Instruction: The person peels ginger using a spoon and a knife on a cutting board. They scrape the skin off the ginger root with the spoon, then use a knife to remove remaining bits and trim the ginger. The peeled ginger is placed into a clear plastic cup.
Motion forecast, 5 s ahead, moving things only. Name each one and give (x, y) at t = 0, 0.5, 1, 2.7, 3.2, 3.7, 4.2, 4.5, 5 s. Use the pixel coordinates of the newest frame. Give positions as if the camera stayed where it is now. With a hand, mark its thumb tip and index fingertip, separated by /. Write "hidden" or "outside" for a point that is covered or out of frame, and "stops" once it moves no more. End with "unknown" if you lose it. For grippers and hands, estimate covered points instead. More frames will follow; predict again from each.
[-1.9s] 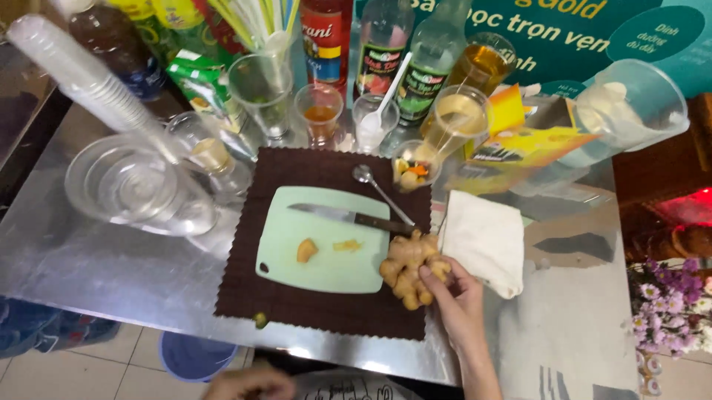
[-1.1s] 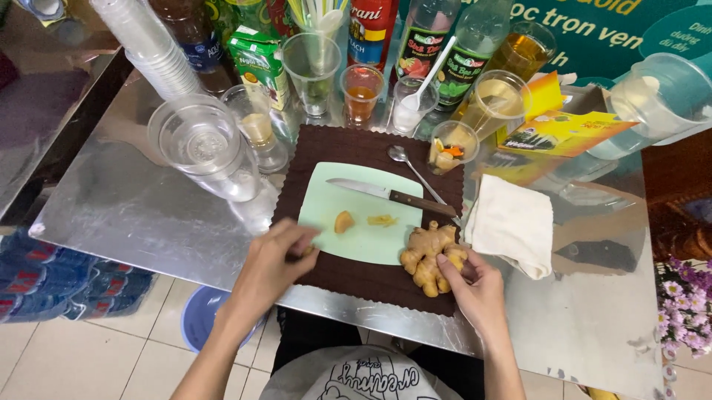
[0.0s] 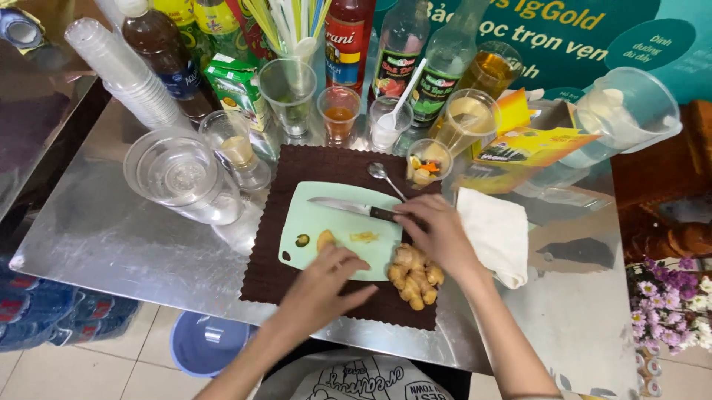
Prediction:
large knobbly ginger root: (415, 276) (415, 276) (415, 276) (415, 276) (420, 272) (421, 279) (346, 215) (338, 216) (341, 196)
wooden-handled knife: (369, 210) (381, 206) (463, 257) (451, 246) (472, 265) (453, 234) (386, 220) (413, 224) (390, 191)
left hand: (369, 290)/(366, 268) (397, 308)/(386, 281) (394, 345)/(390, 329) unknown
right hand: (396, 223)/(392, 210) (398, 224)/(398, 214) (484, 297)/(470, 282) (465, 267)/(451, 249) (482, 294)/(470, 274) (467, 252)/(458, 233) (390, 240)/(383, 219) (375, 236)/(380, 217) (395, 208)/(389, 184)

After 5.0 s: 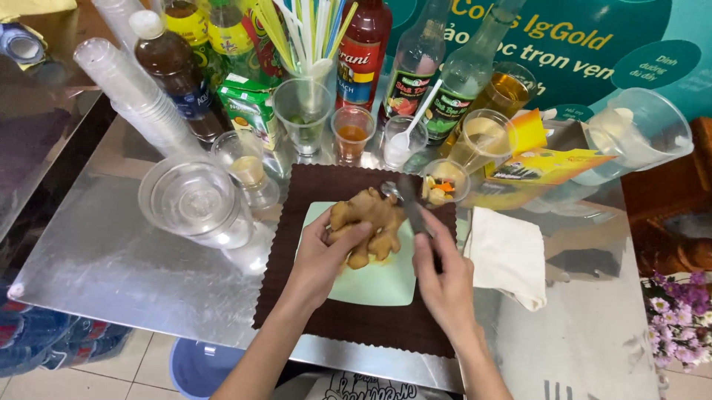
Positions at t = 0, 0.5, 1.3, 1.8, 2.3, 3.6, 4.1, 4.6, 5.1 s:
large knobbly ginger root: (367, 224) (372, 233) (371, 215) (376, 224) (375, 225) (354, 233) (362, 238) (367, 239) (371, 235)
wooden-handled knife: (417, 219) (412, 217) (418, 205) (408, 206) (408, 208) (410, 219) (402, 222) (410, 223) (409, 229)
left hand: (375, 227)/(372, 218) (385, 235)/(375, 207) (376, 209)/(359, 205) (353, 199)/(383, 186) (370, 212)/(388, 187) (332, 193)/(368, 202) (335, 191)/(390, 199) (328, 189)/(399, 214) (334, 183)/(402, 206)
right hand: (426, 240)/(419, 213) (418, 241)/(415, 209) (425, 220)/(417, 199) (406, 229)/(413, 193) (387, 230)/(413, 191) (414, 228)/(409, 222) (386, 236)/(409, 228) (391, 233)/(425, 239) (394, 234)/(424, 242)

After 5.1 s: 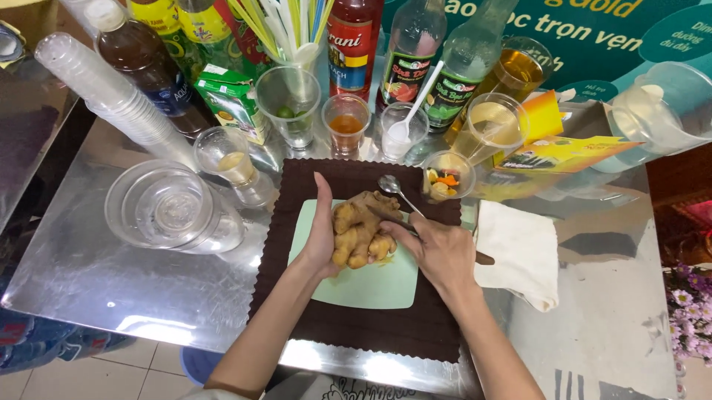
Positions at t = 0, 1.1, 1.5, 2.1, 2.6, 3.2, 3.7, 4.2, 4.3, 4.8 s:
large knobbly ginger root: (363, 230) (362, 231) (367, 217) (366, 220) (373, 227) (377, 231) (377, 230) (377, 235) stops
wooden-handled knife: (403, 223) (404, 225) (422, 207) (405, 220) (402, 240) (402, 246) (403, 243) (403, 245) (402, 243) (406, 236)
left hand: (316, 178)/(394, 199) (310, 179)/(391, 200) (368, 216)/(387, 174) (367, 236)/(368, 171) (373, 242)/(382, 179) (367, 259)/(384, 188) (362, 255)/(374, 183) (357, 246)/(372, 196) (360, 244)/(369, 196) (369, 238)/(365, 195)
right hand: (386, 230)/(420, 237) (386, 229)/(418, 239) (420, 211)/(404, 221) (413, 230)/(402, 266) (405, 248)/(403, 203) (409, 258)/(407, 211) (406, 253)/(408, 214) (409, 252)/(400, 212) (407, 251)/(399, 214) (411, 247)/(406, 212)

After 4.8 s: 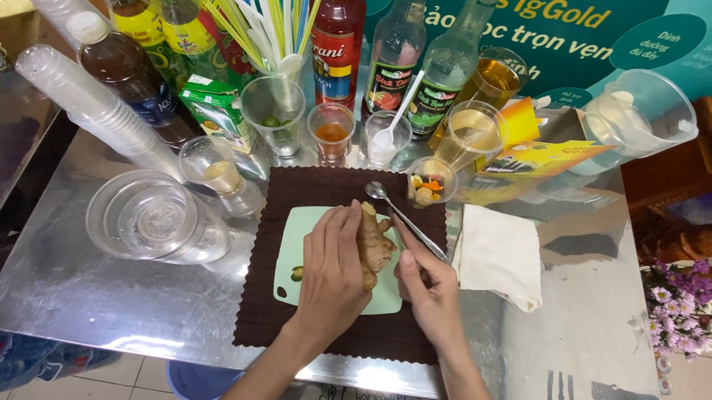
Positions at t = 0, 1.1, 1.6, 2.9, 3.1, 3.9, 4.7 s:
large knobbly ginger root: (375, 243) (395, 213) (287, 252) (273, 280) (253, 286) stops
wooden-handled knife: (398, 244) (417, 218) (385, 240) (408, 252) stops
bunch of thin ginger slivers: (367, 267) (367, 267) (367, 267) (350, 267) (316, 260) (93, 211) (112, 228)
clear plastic cup: (145, 216) (145, 216) (145, 216) (145, 216) (145, 216) (16, 200) (73, 201)
left hand: (362, 248)/(357, 206) (370, 235)/(389, 183) (300, 277)/(274, 220) (300, 325)/(256, 250) (240, 312)/(197, 287) (32, 226)/outside (94, 227)/outside
right hand: (403, 256)/(398, 222) (428, 231)/(419, 206) (391, 254)/(375, 237) (355, 269)/(347, 268) (355, 269)/(349, 267) (125, 207)/(121, 204) (308, 262)/(304, 248)

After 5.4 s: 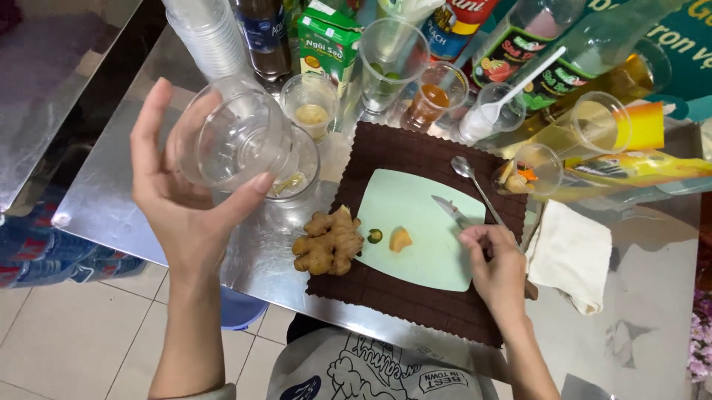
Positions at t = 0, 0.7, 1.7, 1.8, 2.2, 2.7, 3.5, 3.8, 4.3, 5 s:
large knobbly ginger root: (328, 242) (328, 242) (328, 242) (328, 242) (328, 242) (328, 242) (334, 237) (337, 239) (350, 245) (426, 189)
wooden-handled knife: (465, 223) (465, 223) (465, 223) (465, 223) (465, 223) (465, 223) (465, 223) (465, 223) (485, 241) (471, 197)
small green lime piece: (375, 236) (375, 236) (375, 236) (375, 236) (401, 221) hidden hidden hidden hidden hidden
small cut ginger chunk: (399, 239) (399, 239) (399, 239) (399, 239) (399, 239) (399, 239) (459, 216) (539, 172) (547, 177) (547, 177)
clear plastic cup: (236, 138) (195, 126) (271, 153) stops
left hand: (271, 174)/(165, 87) (229, 170)/(106, 83) (313, 206)/(210, 109) (311, 207)/(210, 118) (276, 224)/(217, 187) (212, 284)/(199, 270) (365, 275)/(356, 247) (376, 277)/(342, 216) (392, 260)/(388, 215) (434, 175)/(438, 167)
right hand: (464, 237)/(464, 238) (309, 176)/(303, 181) (384, 253)/(385, 226) (374, 253)/(378, 231) (407, 234)/(412, 219) (553, 184)/(563, 180) (463, 221)/(476, 213) (561, 176)/(578, 165) (501, 259)/(509, 240) (493, 219)/(483, 205)

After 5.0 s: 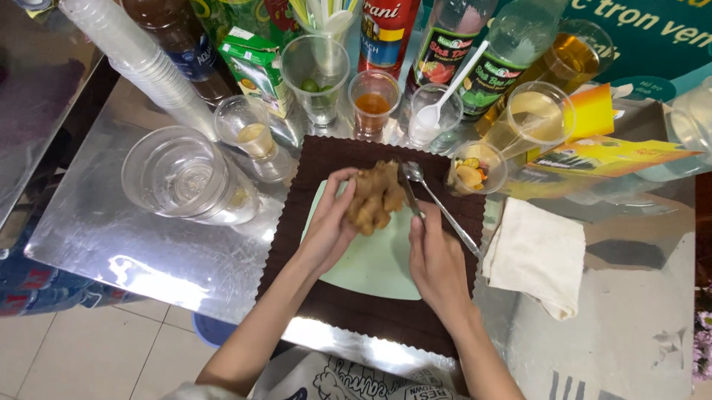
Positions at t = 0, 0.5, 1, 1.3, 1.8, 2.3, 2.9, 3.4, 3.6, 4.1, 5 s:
wooden-handled knife: (413, 202) (410, 191) (394, 190) (381, 197) (374, 201) (369, 200) (368, 201) (368, 199) (372, 198) (378, 196) (376, 191)
left hand: (352, 183)/(363, 174) (360, 185)/(382, 164) (357, 189)/(374, 163) (366, 194)/(369, 164) (343, 188)/(357, 167) (353, 195)/(360, 157) (354, 197)/(358, 155) (357, 200)/(358, 155) (356, 200)/(358, 156) (359, 204)/(364, 157) (359, 206)/(366, 169)
right hand: (417, 223)/(413, 209) (372, 200)/(409, 222) (390, 201)/(405, 214) (386, 208)/(394, 198) (388, 219)/(379, 193) (383, 215)/(373, 189) (383, 216)/(373, 191) (383, 214)/(373, 189) (380, 213)/(372, 186) (386, 211)/(380, 184) (386, 214)/(381, 188)

